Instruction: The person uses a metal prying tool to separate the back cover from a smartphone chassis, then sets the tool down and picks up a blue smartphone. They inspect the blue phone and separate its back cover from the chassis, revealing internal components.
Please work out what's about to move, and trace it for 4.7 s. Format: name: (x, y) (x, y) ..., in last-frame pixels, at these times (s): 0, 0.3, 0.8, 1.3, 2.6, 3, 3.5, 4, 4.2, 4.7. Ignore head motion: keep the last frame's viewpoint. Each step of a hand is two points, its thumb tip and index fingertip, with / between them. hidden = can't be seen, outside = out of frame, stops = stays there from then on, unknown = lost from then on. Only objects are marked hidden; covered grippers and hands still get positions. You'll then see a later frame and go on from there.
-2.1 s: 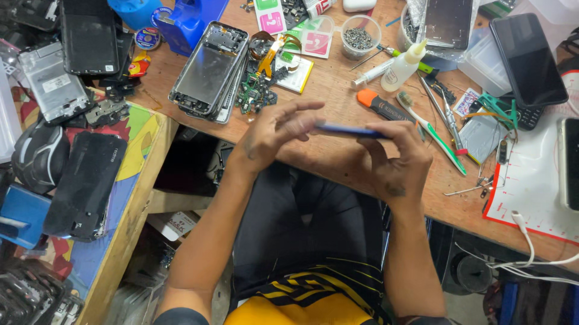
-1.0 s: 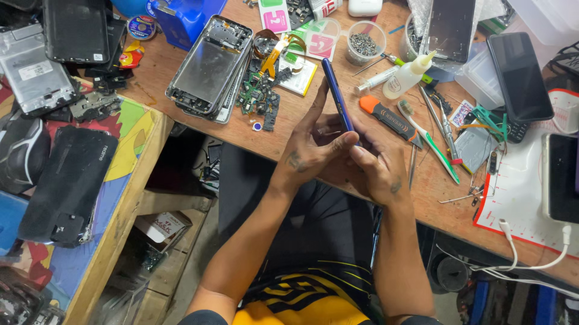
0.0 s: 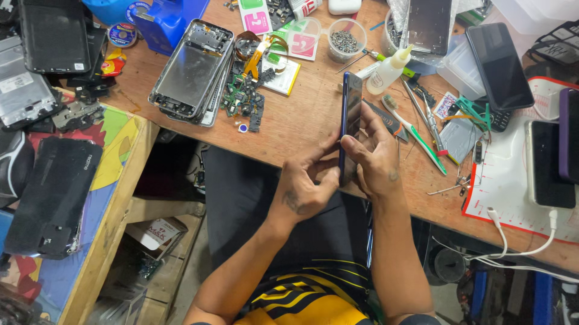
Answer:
smartphone chassis with black screen: (351, 126) (351, 122) (354, 119) (356, 117) (355, 119) (349, 125) (347, 128) (347, 133) (345, 133) (341, 134)
left hand: (333, 170)/(337, 129) (340, 182)/(339, 136) (337, 178)/(337, 135) (335, 176)/(337, 133) (335, 144)/(341, 122) (330, 124)/(333, 118) (327, 112)/(335, 97) (325, 97)/(333, 75) (324, 98)/(333, 78) (316, 99)/(326, 82)
right hand: (346, 141)/(355, 103) (347, 134)/(358, 102) (340, 139)/(365, 98) (338, 139)/(369, 98) (339, 132)/(370, 94) (334, 135)/(366, 95) (322, 152)/(365, 90) (326, 159)/(361, 97) (326, 161)/(361, 97) (321, 163)/(358, 98)

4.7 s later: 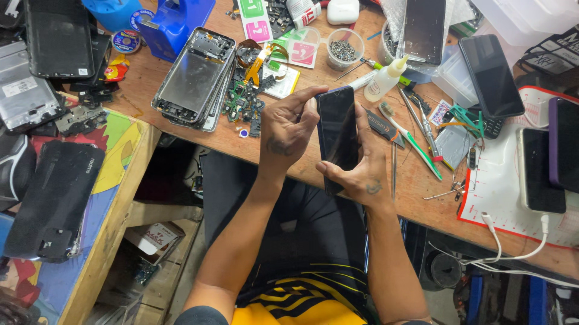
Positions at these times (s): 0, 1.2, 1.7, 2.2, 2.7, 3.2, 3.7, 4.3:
smartphone chassis with black screen: (338, 138) (336, 134) (331, 129) (335, 128) (353, 121) stops
left hand: (314, 104)/(323, 88) outside unknown
right hand: (319, 167)/(354, 104) (314, 162)/(358, 101) (310, 163)/(356, 99) (311, 159)/(358, 96) (334, 143)/(367, 97) (344, 142)/(354, 108) (339, 140)/(356, 104) (339, 142)/(353, 101)

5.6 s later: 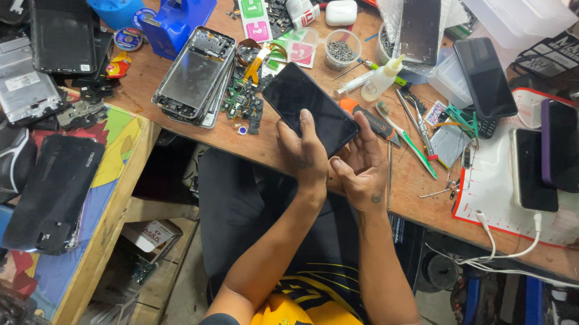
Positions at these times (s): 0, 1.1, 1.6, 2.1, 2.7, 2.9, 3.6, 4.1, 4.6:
smartphone chassis with black screen: (310, 108) (312, 112) (313, 107) (313, 97) (323, 101) (327, 106) (332, 116) (341, 111) (355, 109)
left hand: (304, 111)/(300, 120) (314, 124)/(307, 119) (317, 122)/(307, 103) (341, 107)/(316, 109) (354, 117)/(326, 105) (338, 107)/(329, 105) (346, 113)/(340, 108) (326, 117)/(328, 96) (343, 162)/(344, 132)
right hand: (335, 162)/(358, 116) (362, 137)/(362, 123) (364, 137)/(361, 129) (355, 146)/(358, 131) (358, 151)/(362, 136) (353, 156)/(356, 135) (357, 130)/(359, 116) (334, 147)/(352, 105) (347, 140)/(350, 104)

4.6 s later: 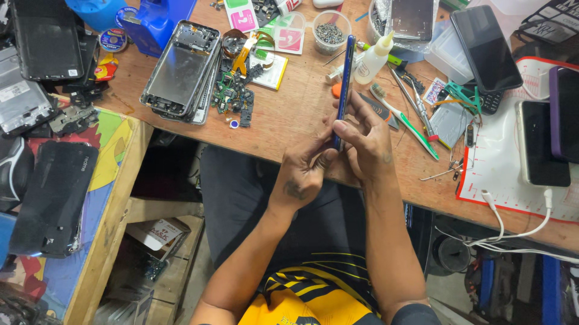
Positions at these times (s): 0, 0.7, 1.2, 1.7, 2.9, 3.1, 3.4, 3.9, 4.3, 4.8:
smartphone chassis with black screen: (345, 94) (341, 97) (331, 110) (328, 111) (336, 135) (332, 139) (331, 139) (330, 139) (334, 136) (329, 127)
blue phone back cover: (342, 94) (336, 95) (319, 113) (313, 114) hidden hidden hidden hidden (330, 137) (319, 135)
left hand: (336, 150)/(335, 119) (326, 153)/(325, 117) (311, 74)/(318, 54) (305, 79)/(314, 59) (295, 125)/(305, 109) (295, 125)/(303, 115) (295, 126)/(308, 113) (295, 124)/(306, 121) (293, 119)/(306, 114) (281, 107)/(313, 115)
right hand: (339, 127)/(341, 90) (334, 131)/(340, 93) (317, 150)/(339, 91) (313, 149)/(343, 88) (348, 175)/(342, 110) (349, 177)/(337, 114) (352, 174)/(334, 115) (355, 169)/(331, 115) (353, 163)/(331, 108) (335, 169)/(328, 105)

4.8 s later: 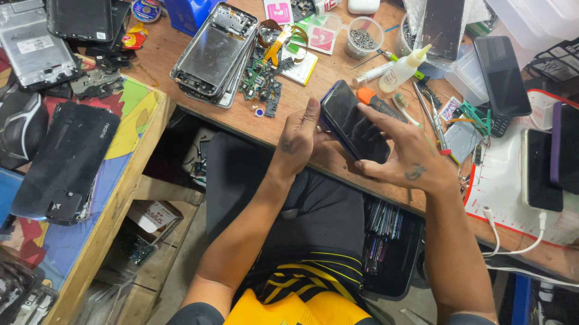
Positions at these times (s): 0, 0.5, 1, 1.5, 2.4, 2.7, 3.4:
smartphone chassis with black screen: (356, 125) (361, 126) (364, 120) (366, 125) (371, 132) (369, 132) (387, 126)
blue phone back cover: (344, 132) (340, 132) (323, 125) (315, 112) (318, 98) stops
left hand: (312, 99)/(339, 111) (306, 87)/(323, 119) (316, 104)/(322, 103) (309, 95)/(295, 71) (349, 132)/(361, 138) (346, 135)/(360, 138) (368, 157)/(360, 129)
right hand: (358, 167)/(360, 102) (371, 157)/(358, 107) (390, 136)/(365, 127) (379, 139)/(374, 118) (360, 152)/(375, 121) (356, 149)/(374, 119) (369, 139)/(393, 120)

